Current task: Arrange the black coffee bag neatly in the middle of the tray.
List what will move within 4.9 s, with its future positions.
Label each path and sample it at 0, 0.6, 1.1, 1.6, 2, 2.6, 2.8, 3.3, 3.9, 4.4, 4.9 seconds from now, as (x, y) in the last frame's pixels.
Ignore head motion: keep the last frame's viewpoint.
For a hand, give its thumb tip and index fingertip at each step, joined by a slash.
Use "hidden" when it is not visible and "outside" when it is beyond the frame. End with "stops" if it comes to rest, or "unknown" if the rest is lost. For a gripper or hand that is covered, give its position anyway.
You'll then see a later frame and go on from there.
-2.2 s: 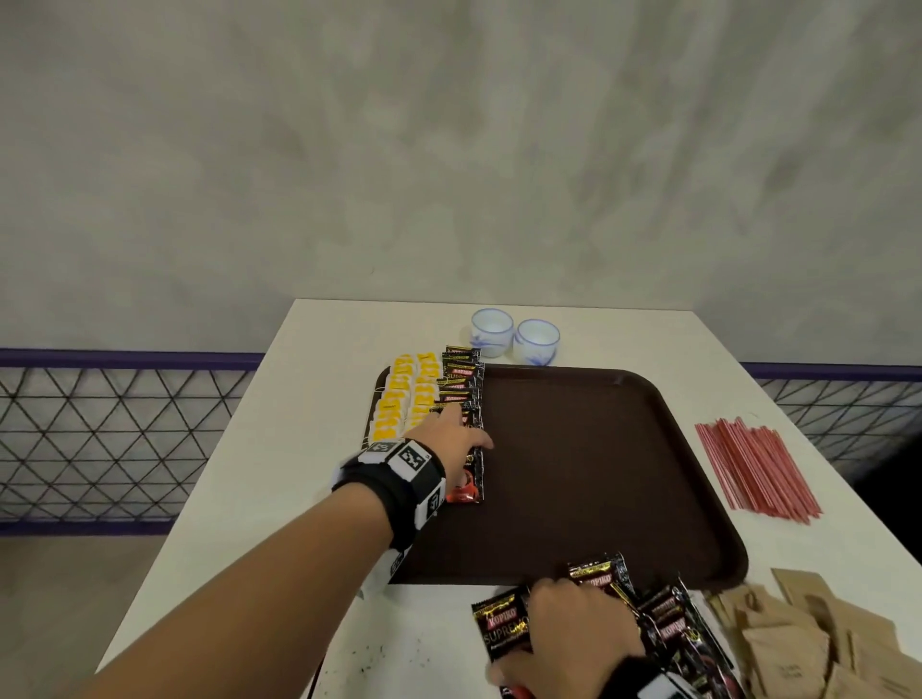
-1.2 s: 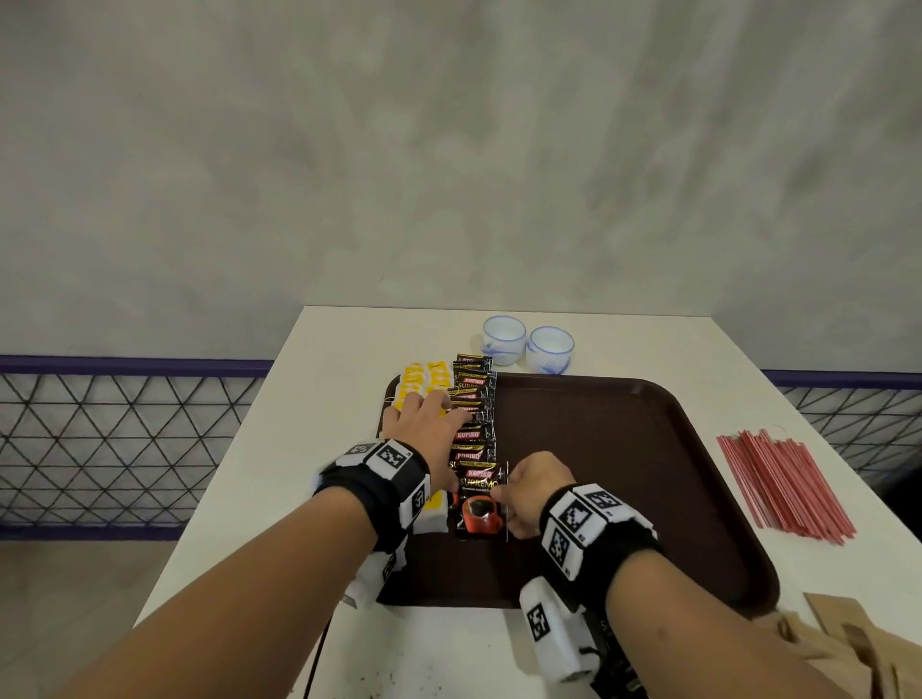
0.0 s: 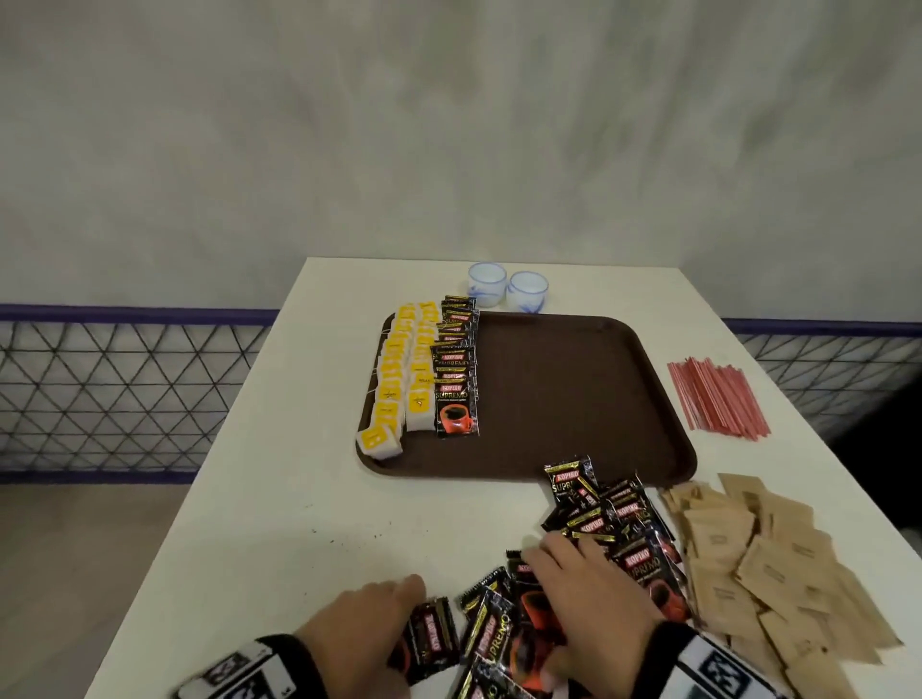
black coffee sachet: (425, 638) (455, 416) (460, 414) (459, 413) hidden hidden hidden hidden hidden hidden hidden
black coffee sachet: (536, 598) (571, 522) (619, 461) (526, 403) (475, 415) (456, 428) (455, 426) (451, 434) (451, 434) (451, 434) hidden
black coffee sachet: hidden hidden hidden hidden hidden hidden (479, 596) (482, 614) (485, 562) (474, 417) (470, 430)
black coffee sachet: hidden hidden hidden hidden hidden hidden (459, 565) (472, 583) (491, 612) (403, 456) (448, 431)
left hand: (407, 661)/(424, 609) (440, 412)/(446, 397) (454, 410)/(438, 377) (466, 380)/(452, 371) (448, 394)/(453, 394) (404, 488)/(406, 477) (448, 545)/(438, 520) (465, 636)/(472, 566) (450, 612)/(452, 570) (372, 440)/(384, 434) (427, 410)/(449, 407)
right hand: (538, 668)/(513, 541) (563, 535)/(538, 530) (640, 511)/(597, 465) (540, 416)/(522, 393) (487, 423)/(492, 403) (476, 433)/(477, 426) (474, 417)/(484, 414) (482, 648)/(482, 569) (498, 568)/(490, 567) (494, 433)/(490, 425) (483, 445)/(478, 434)

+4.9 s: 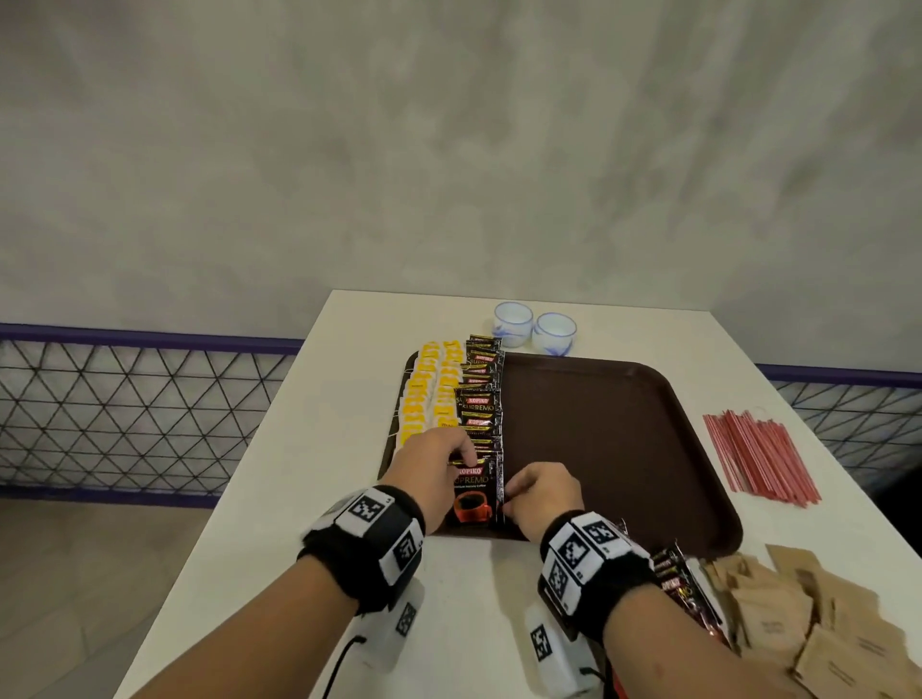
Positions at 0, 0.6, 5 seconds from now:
black coffee sachet: (474, 490) (481, 491) (486, 457)
left hand: (453, 465)/(476, 464) (472, 484)/(472, 469) (499, 466)/(480, 423)
right hand: (509, 503)/(505, 493) (696, 543)/(703, 550) (501, 464)/(499, 454)

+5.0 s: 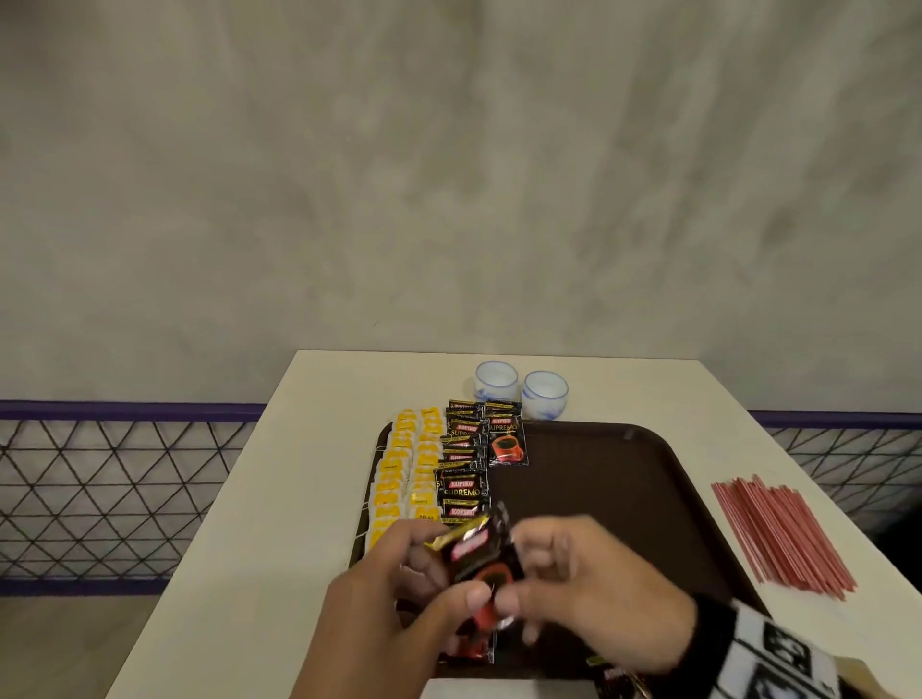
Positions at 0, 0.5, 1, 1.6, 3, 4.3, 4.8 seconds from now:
black coffee sachet: (483, 565) (517, 449) (509, 448) (513, 461) hidden hidden hidden
black coffee sachet: hidden hidden hidden (494, 678) (515, 472) (500, 466) hidden
black coffee sachet: hidden hidden hidden (470, 693) (470, 685) (526, 477) (508, 474)
right hand: (493, 602)/(491, 590) (528, 458)/(534, 448) (515, 456)/(526, 445) (544, 507)/(565, 503) (533, 456)/(536, 447) (546, 484)/(544, 472) (517, 468)/(526, 462)

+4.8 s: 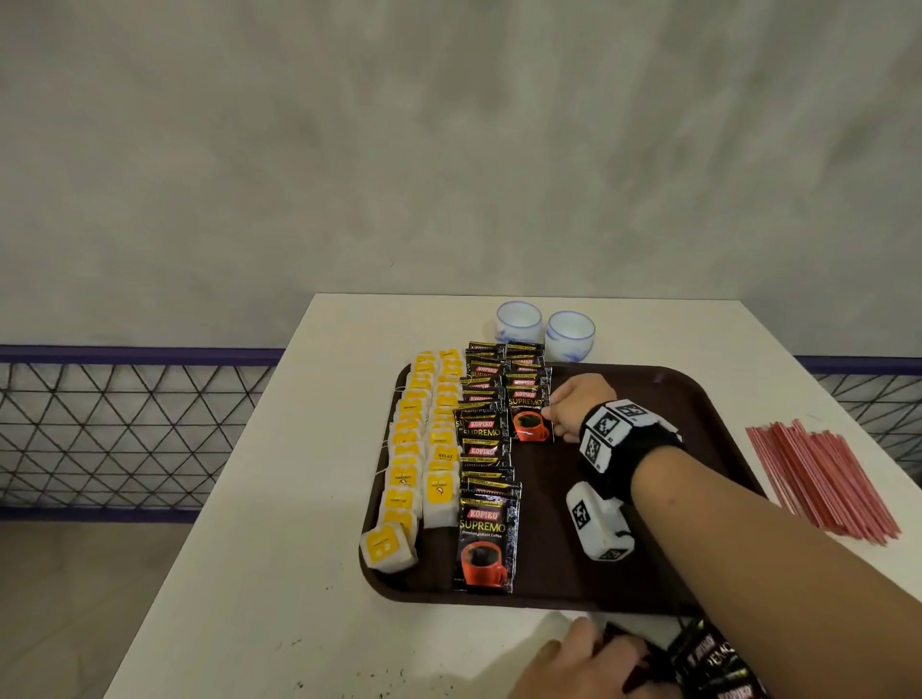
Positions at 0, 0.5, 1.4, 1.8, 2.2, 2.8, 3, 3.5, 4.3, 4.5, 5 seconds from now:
black coffee sachet: hidden hidden outside outside outside (644, 515) (587, 440) (527, 423) (553, 444) (553, 444) hidden
black coffee sachet: hidden hidden outside (544, 665) (569, 622) (473, 511) (445, 548) (432, 556) (483, 529) (542, 471) (541, 470)
black coffee sachet: hidden hidden outside outside (667, 689) (651, 542) (605, 465) (567, 447) (629, 441) (636, 446) (727, 500)
black coffee sachet: hidden hidden hidden outside hidden hidden hidden hidden (606, 424) (610, 429) (687, 475)
right hand: (539, 409)/(548, 402) (563, 402)/(572, 410) outside outside (635, 587)/(630, 622) (610, 492)/(627, 515) (579, 428)/(585, 442) (546, 423)/(574, 418) (627, 408)/(595, 409) (638, 413)/(610, 408) (707, 459)/(689, 448)

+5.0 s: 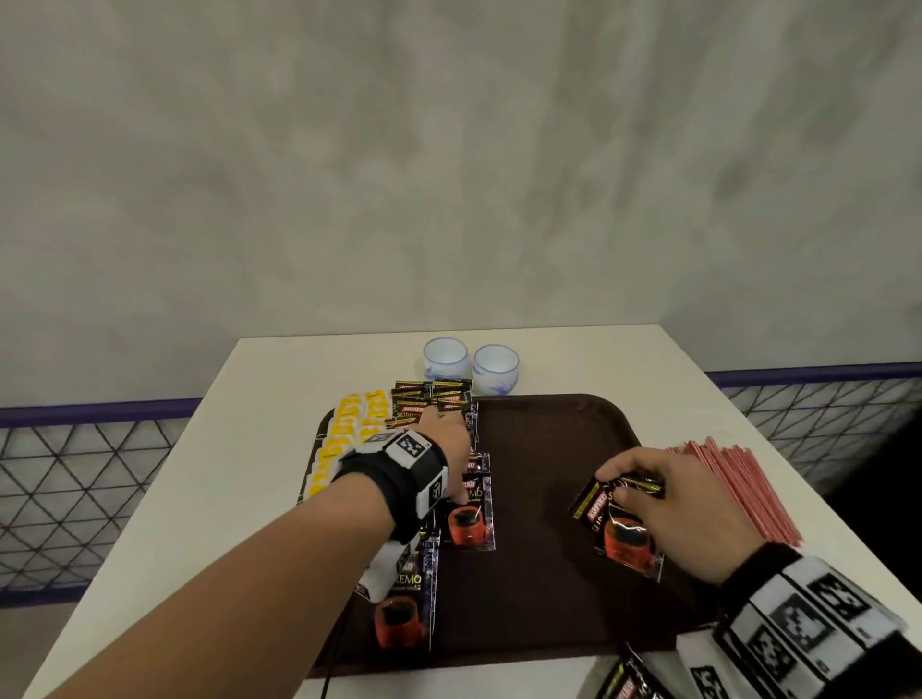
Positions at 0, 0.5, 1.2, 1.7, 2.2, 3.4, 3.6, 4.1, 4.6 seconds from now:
black coffee sachet: (467, 512) (455, 491) (454, 478) hidden hidden hidden hidden hidden hidden
black coffee sachet: (631, 530) (614, 559) (585, 561) (532, 538) (566, 541) (463, 519) stops
black coffee sachet: (596, 507) (579, 533) (551, 535) (502, 509) (465, 511) hidden hidden hidden hidden
left hand: (475, 495)/(458, 460) (457, 472)/(431, 452) (449, 461)/(447, 430) (501, 511)/(510, 484) (466, 479)/(480, 456) (356, 456)/(350, 435) (327, 536)/(322, 513) outside outside
right hand: (615, 489)/(596, 480) (600, 512)/(579, 504) (569, 521)/(551, 505) (520, 513)/(525, 475) (558, 510)/(564, 506) (463, 499)/(487, 476) (479, 493)/(500, 472) outside outside

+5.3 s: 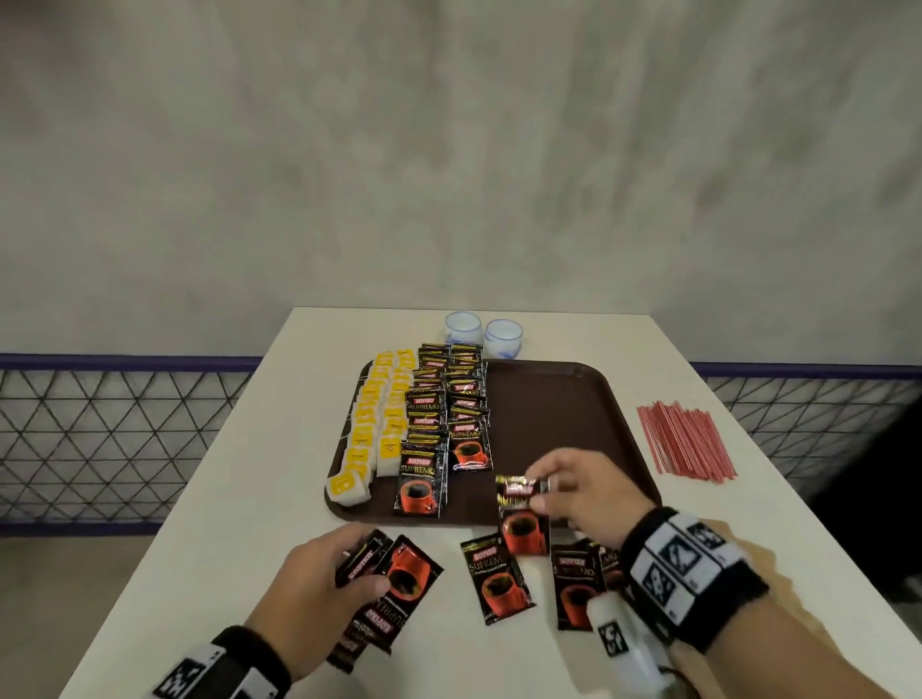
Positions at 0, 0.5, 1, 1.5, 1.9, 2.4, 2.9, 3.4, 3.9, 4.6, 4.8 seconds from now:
black coffee sachet: (523, 515) (468, 446) (462, 446) (462, 446) (462, 446) (462, 446) hidden hidden hidden hidden hidden
black coffee sachet: (398, 588) (367, 570) (409, 541) (463, 519) (499, 490) (502, 452) (471, 462) (464, 464) hidden hidden hidden
black coffee sachet: (366, 562) (330, 546) (381, 508) (428, 485) (415, 481) (395, 465) (375, 470) (395, 478) (429, 477) (464, 473) (463, 469)
black coffee sachet: (350, 644) (329, 619) (365, 584) (418, 559) (413, 535) (387, 513) (363, 524) (378, 533) (411, 535) (397, 552) (395, 540)
left hand: (385, 581)/(396, 556) (362, 557)/(364, 522) (401, 527)/(410, 497) (440, 492)/(443, 480) (417, 491)/(422, 474) (388, 468)/(389, 455) (363, 477)/(363, 464) (381, 485)/(381, 471) (416, 491)/(420, 466) (401, 515)/(410, 508) (395, 507)/(404, 504)
right hand: (534, 509)/(528, 488) (475, 434)/(477, 422) (457, 432)/(461, 413) (484, 504)/(480, 490) (522, 490)/(488, 431) (521, 450)/(524, 445) (491, 450)/(489, 466) (470, 466)/(483, 468) (453, 471)/(445, 446) (478, 478)/(483, 470) (477, 470)/(483, 464)

